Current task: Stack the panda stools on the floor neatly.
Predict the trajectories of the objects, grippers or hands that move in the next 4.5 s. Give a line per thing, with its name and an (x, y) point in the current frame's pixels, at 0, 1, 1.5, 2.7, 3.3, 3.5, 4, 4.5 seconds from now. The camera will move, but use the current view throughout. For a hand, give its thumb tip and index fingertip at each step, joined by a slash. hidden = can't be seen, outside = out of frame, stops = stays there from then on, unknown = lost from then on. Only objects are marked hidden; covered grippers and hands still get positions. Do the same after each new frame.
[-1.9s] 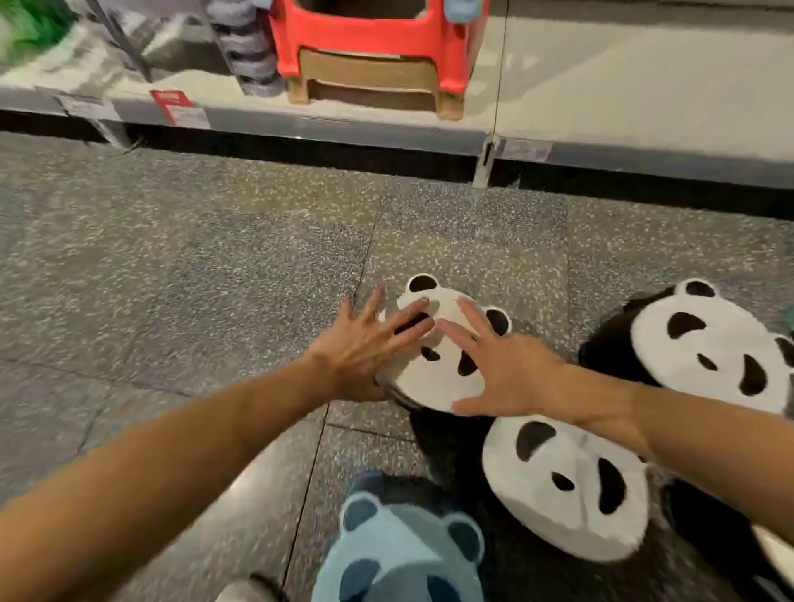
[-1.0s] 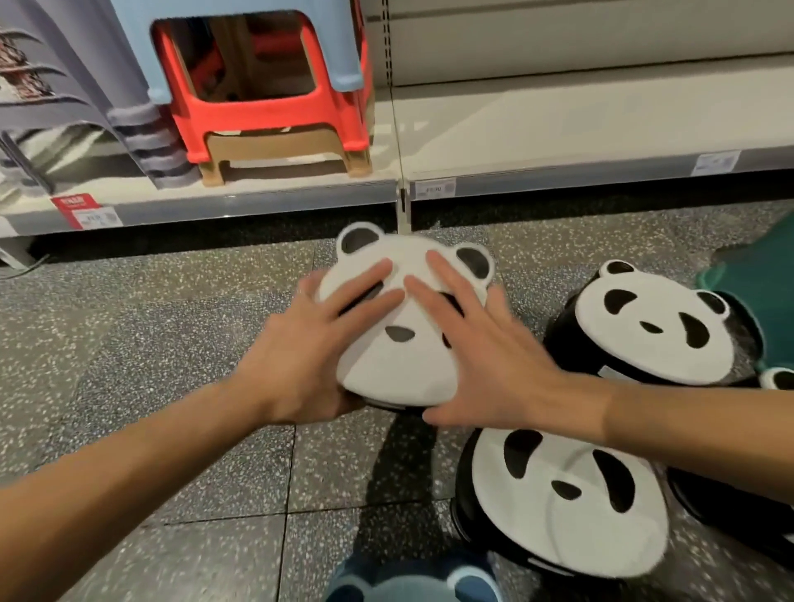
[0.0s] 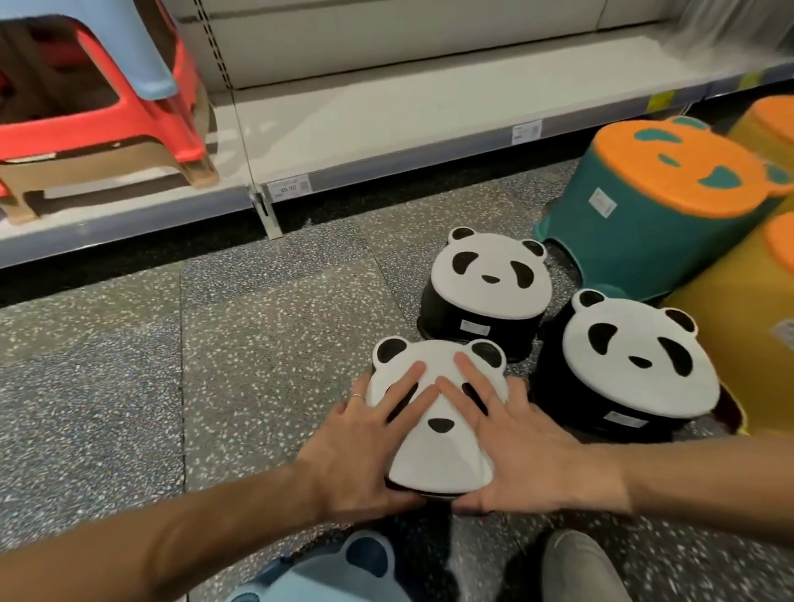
black and white panda stool: (439, 420) (446, 393) (446, 393) hidden hidden hidden hidden hidden
black and white panda stool: (489, 283) (489, 283) (490, 275) (469, 361) (513, 349) stops
black and white panda stool: (635, 364) (635, 364) (635, 364) (635, 364) (636, 356) (638, 354) (700, 247) (519, 271)
left hand: (432, 496)/(442, 381) (433, 406)/(433, 328) (432, 299)/(479, 245) (499, 459)/(463, 363) (596, 423)/(641, 325) (598, 418)/(645, 323) (623, 322)/(691, 202) (475, 382)/(491, 213)
right hand: (453, 507)/(438, 372) (445, 387)/(445, 318) (504, 300)/(510, 239) (497, 387)/(489, 318) (642, 365)/(649, 321) (644, 362)/(650, 316) (688, 266)/(720, 194) (512, 284)/(519, 196)

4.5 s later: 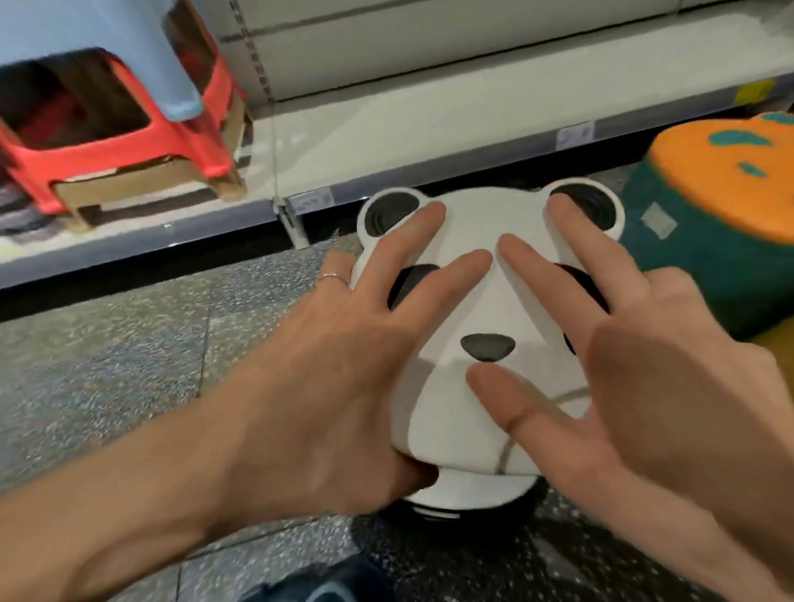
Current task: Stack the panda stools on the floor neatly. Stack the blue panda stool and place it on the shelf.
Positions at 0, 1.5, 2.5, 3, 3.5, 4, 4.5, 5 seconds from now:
black and white panda stool: (490, 333) (370, 477) (370, 477) (370, 477) (370, 477) (370, 477) hidden hidden
blue panda stool: hidden outside outside (201, 586) (59, 438) (458, 425) (449, 424) (447, 428)
left hand: (437, 456)/(468, 254) outside/(259, 552) outside/(209, 498) outside/(214, 478) (124, 497)/(112, 270) (494, 438)/(472, 299) (464, 423)/(446, 320) (458, 417)/(432, 315)
right hand: (470, 353)/(504, 235) outside/(230, 591) outside/(235, 488) (223, 594)/(218, 469) (112, 420)/(113, 243) (449, 418)/(464, 298) (453, 396)/(457, 322) (430, 374)/(440, 314)

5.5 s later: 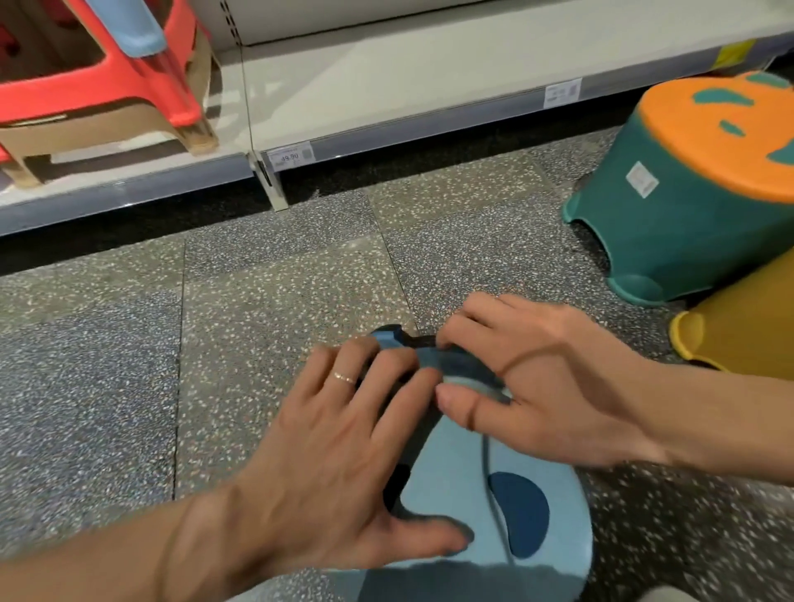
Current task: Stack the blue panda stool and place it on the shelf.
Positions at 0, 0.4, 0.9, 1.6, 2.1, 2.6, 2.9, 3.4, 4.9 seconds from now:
black and white panda stool: hidden hidden (371, 368) hidden hidden hidden (361, 380) (369, 410) (430, 326)
black and white panda stool: hidden hidden (370, 354) hidden hidden hidden (358, 365) (363, 393) hidden
black and white panda stool: hidden hidden (368, 384) hidden hidden hidden (359, 397) (370, 428) (432, 347)
black and white panda stool: hidden hidden (367, 402) hidden hidden hidden hidden hidden (434, 369)
blue panda stool: (478, 496) (498, 534) (505, 534) (502, 541) (463, 544) (441, 552) (468, 575) (493, 591) (452, 433)
left hand: (470, 522)/(415, 375) (486, 578)/(464, 443) (455, 516)/(467, 476) (501, 567)/(474, 434) (503, 492)/(469, 406) (448, 455)/(454, 401) (455, 505)/(463, 423) (474, 555)/(477, 468) (428, 388)/(430, 291)
right hand: (424, 393)/(447, 363) (424, 465)/(431, 406) (446, 522)/(394, 394) (452, 447)/(413, 415) (430, 430)/(449, 407) (455, 499)/(424, 378) (455, 560)/(441, 426) (477, 592)/(459, 459) (440, 387)/(426, 291)

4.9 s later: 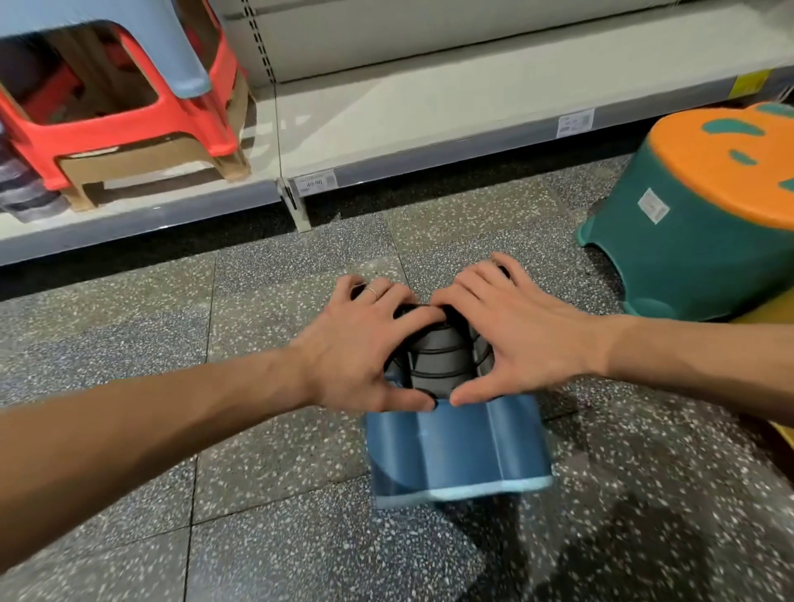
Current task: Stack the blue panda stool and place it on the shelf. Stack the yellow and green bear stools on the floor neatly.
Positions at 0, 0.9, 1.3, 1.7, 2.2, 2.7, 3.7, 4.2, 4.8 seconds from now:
black and white panda stool: (439, 344) (444, 261) (473, 213) (476, 209) (478, 172) outside outside outside hidden
black and white panda stool: hidden (445, 243) (475, 195) (479, 191) (483, 157) outside outside outside hidden
black and white panda stool: (440, 364) (444, 280) (471, 228) (474, 226) (474, 184) outside outside outside hidden
black and white panda stool: (442, 385) (446, 298) (468, 243) (471, 243) (470, 196) (418, 22) (334, 4) outside hidden
blue panda stool: (457, 447) (474, 336) (490, 275) (481, 258) (461, 192) outside (327, 24) (335, 28) (365, 35)
left hand: (436, 403)/(440, 310) (431, 325)/(373, 269) (451, 244)/(414, 195) (433, 246)/(416, 196) (444, 184)/(439, 171) outside (335, 5)/outside (356, 79)/(363, 3) (557, 112)/(600, 26)
right hand: (446, 402)/(436, 310) (493, 308)/(501, 230) (506, 242)/(521, 205) (530, 289)/(541, 210) (519, 191)/(541, 157) (486, 6)/outside (370, 11)/(375, 9) (383, 56)/(394, 40) (577, 85)/(614, 17)

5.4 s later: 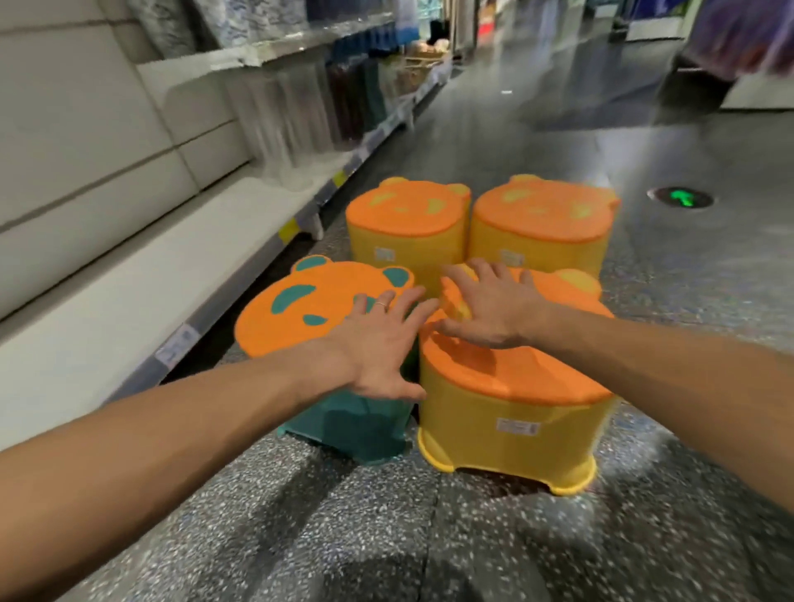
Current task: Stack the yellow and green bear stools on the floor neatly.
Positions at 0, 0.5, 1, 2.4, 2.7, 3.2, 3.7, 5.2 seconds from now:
yellow bear stool with orange top: (519, 379) (485, 383) (478, 384) (639, 179) (583, 205) (548, 217) (541, 248) (530, 240)
left hand: (427, 398)/(438, 299) (497, 410)/(518, 311) (522, 411)/(524, 306) (537, 149)/(557, 68) (544, 187)/(557, 119) (539, 189)/(536, 151) (554, 227)/(535, 187) (347, 279)/(347, 246)
right hand: (434, 319)/(445, 269) (499, 290)/(505, 265) (501, 280)/(514, 257) (563, 27)/(590, 12) (571, 87)/(591, 69) (558, 136)/(575, 119) (543, 175)/(549, 159) (380, 293)/(371, 254)

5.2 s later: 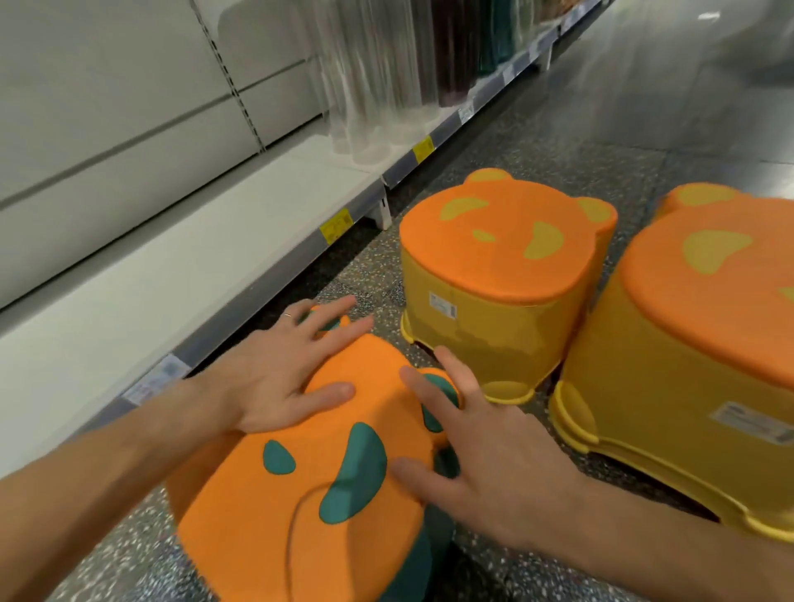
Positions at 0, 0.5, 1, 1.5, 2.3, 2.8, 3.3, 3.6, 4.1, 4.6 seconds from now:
yellow bear stool with orange top: (500, 273) (500, 273) (494, 278) (493, 271) outside outside (745, 323) (760, 331) (671, 303) (671, 303)
left hand: (353, 390)/(373, 317) (308, 426)/(337, 346) (464, 319)/(482, 236) (476, 313)/(482, 228) (672, 141)/outside outside outside outside (469, 511)/(484, 391) (249, 600)/(311, 472)
right hand: (388, 468)/(398, 362) (415, 379)/(428, 311) (474, 222)/(500, 197) (477, 217)/(494, 185) outside outside outside/(791, 168) outside/(782, 219) (440, 416)/(427, 342) (320, 407)/(330, 336)

